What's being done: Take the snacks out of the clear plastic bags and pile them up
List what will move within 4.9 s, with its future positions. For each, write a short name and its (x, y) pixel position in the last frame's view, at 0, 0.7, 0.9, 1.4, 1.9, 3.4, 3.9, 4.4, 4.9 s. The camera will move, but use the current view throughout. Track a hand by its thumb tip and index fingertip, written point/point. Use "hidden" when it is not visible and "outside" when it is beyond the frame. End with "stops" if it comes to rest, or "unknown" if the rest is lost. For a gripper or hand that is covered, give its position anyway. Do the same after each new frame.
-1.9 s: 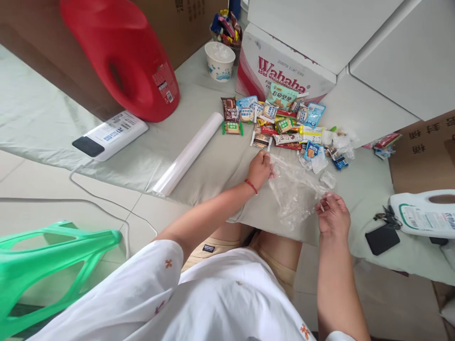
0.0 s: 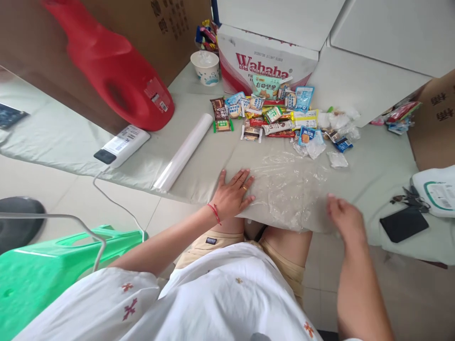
clear plastic wrap: (288, 188) (284, 190) (294, 192) (290, 190) (276, 187) (273, 190) (268, 192) (266, 194) (271, 188)
bunch of red and white snack bars: (279, 129) (279, 129) (279, 129) (279, 129) (276, 128) hidden (285, 186) stops
left hand: (255, 196)/(256, 178) (249, 190)/(250, 185) (273, 173)/(274, 170) (268, 172)/(268, 163) (257, 179)/(259, 164) (256, 178)/(259, 165) (256, 178)/(259, 165) (256, 178)/(259, 165) (252, 168)/(250, 154)
right hand: (320, 201)/(324, 213) (300, 207)/(298, 203) (246, 223)/(246, 203) (246, 238)/(237, 220) (286, 139)/(281, 126) unknown

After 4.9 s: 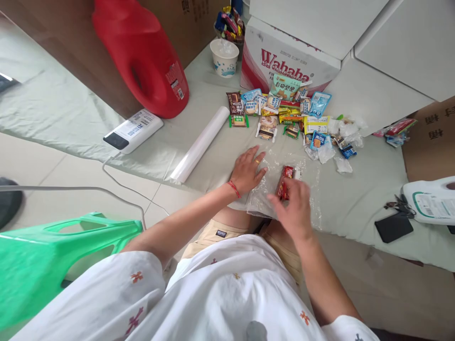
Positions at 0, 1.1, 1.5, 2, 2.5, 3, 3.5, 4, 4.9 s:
clear plastic wrap: (283, 188) (304, 190) (305, 192) (303, 190) (297, 197) (289, 189) (286, 182) (281, 175) (291, 185)
bunch of red and white snack bars: (287, 181) (287, 181) (287, 181) (287, 181) (284, 198) (282, 191) (282, 182) (278, 182) (288, 189)
left hand: (266, 168)/(264, 153) (304, 156)/(309, 146) (298, 159)/(287, 164) (297, 154)/(293, 150) (299, 180)/(297, 181) (289, 178)/(294, 178) (302, 164)/(283, 153) (277, 139)/(268, 148) (290, 184)/(295, 185)
right hand: (272, 196)/(279, 178) (305, 214)/(305, 216) (308, 214)/(306, 216) (307, 215)/(307, 216) (319, 196)/(321, 200) (287, 197)/(290, 203) (279, 199)/(274, 193) (280, 200)/(274, 198) (280, 205)/(275, 201)

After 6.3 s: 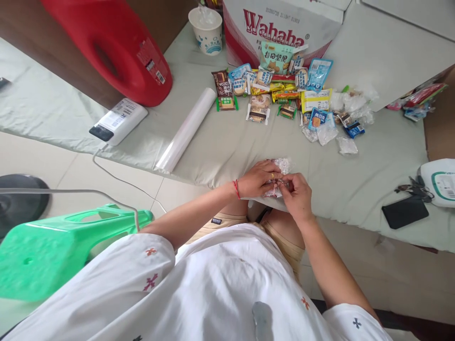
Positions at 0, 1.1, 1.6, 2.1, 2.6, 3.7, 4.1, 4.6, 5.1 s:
clear plastic wrap: (279, 174) (278, 178) (279, 175) (281, 172) (261, 172) (273, 179) (269, 175) (272, 180) (267, 189)
bunch of red and white snack bars: (278, 180) (278, 181) (279, 176) (281, 173) (261, 173) (272, 180) (269, 176) (272, 180) (266, 189)
left hand: (278, 185)/(284, 181) (275, 177)/(278, 180) (274, 201)/(281, 192) (272, 178)/(280, 173) (241, 122)/(269, 132) (278, 156)/(279, 152) (262, 150)/(277, 149) unknown
right hand: (281, 182)/(282, 181) (287, 177)/(285, 171) (292, 176)/(289, 172) (286, 187)/(281, 163) (271, 178)/(267, 171) (282, 186)/(278, 179) (278, 181)/(274, 175) (261, 192)/(261, 188) (260, 199)/(258, 200)

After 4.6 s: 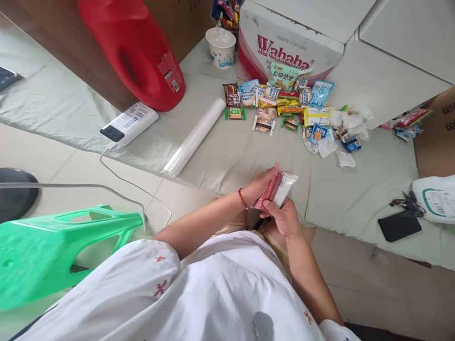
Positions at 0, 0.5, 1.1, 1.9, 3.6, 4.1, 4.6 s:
clear plastic wrap: (277, 189) (272, 197) (275, 186) (289, 188) (281, 181) (284, 183) (284, 192)
bunch of red and white snack bars: (277, 189) (272, 197) (275, 186) (289, 188) (281, 181) (283, 183) (283, 192)
right hand: (267, 200)/(266, 196) (266, 207)/(263, 208) (271, 196)/(271, 201) (284, 199)/(282, 201) (293, 181)/(280, 191) (288, 186)/(277, 188) (279, 195)/(275, 200)

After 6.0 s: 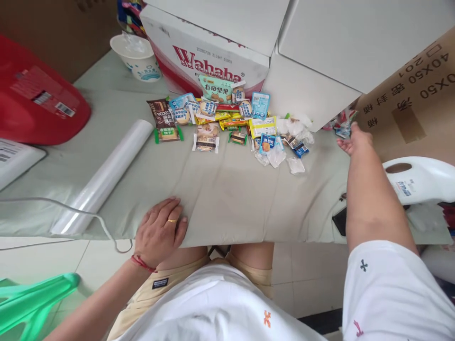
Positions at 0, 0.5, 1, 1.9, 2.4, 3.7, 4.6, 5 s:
clear plastic wrap: (276, 157) (276, 157) (268, 160) (250, 167) (257, 155) (250, 169) (249, 160) (251, 165)
left hand: (184, 220)/(186, 210) (202, 182)/(201, 180) (239, 164)/(239, 162) (248, 165)/(244, 164) (237, 154)/(234, 160) (237, 158)/(238, 164) (233, 149)/(228, 155) (242, 157)/(243, 163)

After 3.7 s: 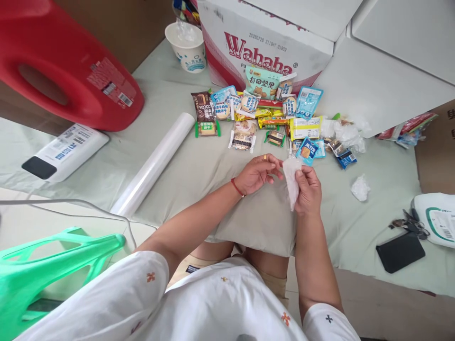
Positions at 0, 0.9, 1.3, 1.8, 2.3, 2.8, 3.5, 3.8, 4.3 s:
clear plastic wrap: (291, 178) (291, 167) (293, 173) (296, 171) (290, 163) (300, 184) (286, 201) (292, 188) (279, 189)
left hand: (280, 165)/(276, 169) (274, 153)/(265, 157) (285, 163)/(281, 168) (289, 175)/(281, 172) (286, 184)/(281, 179) (271, 180)/(269, 177) (290, 172)/(282, 182) (277, 152)/(271, 172) (277, 152)/(274, 171)
right hand: (295, 171)/(296, 172) (314, 169)/(314, 173) (319, 168)/(317, 173) (320, 167)/(319, 174) (289, 175)/(302, 163) (345, 193)/(343, 198) (345, 213)/(341, 212) (350, 231)/(346, 231) (280, 210)/(287, 196)

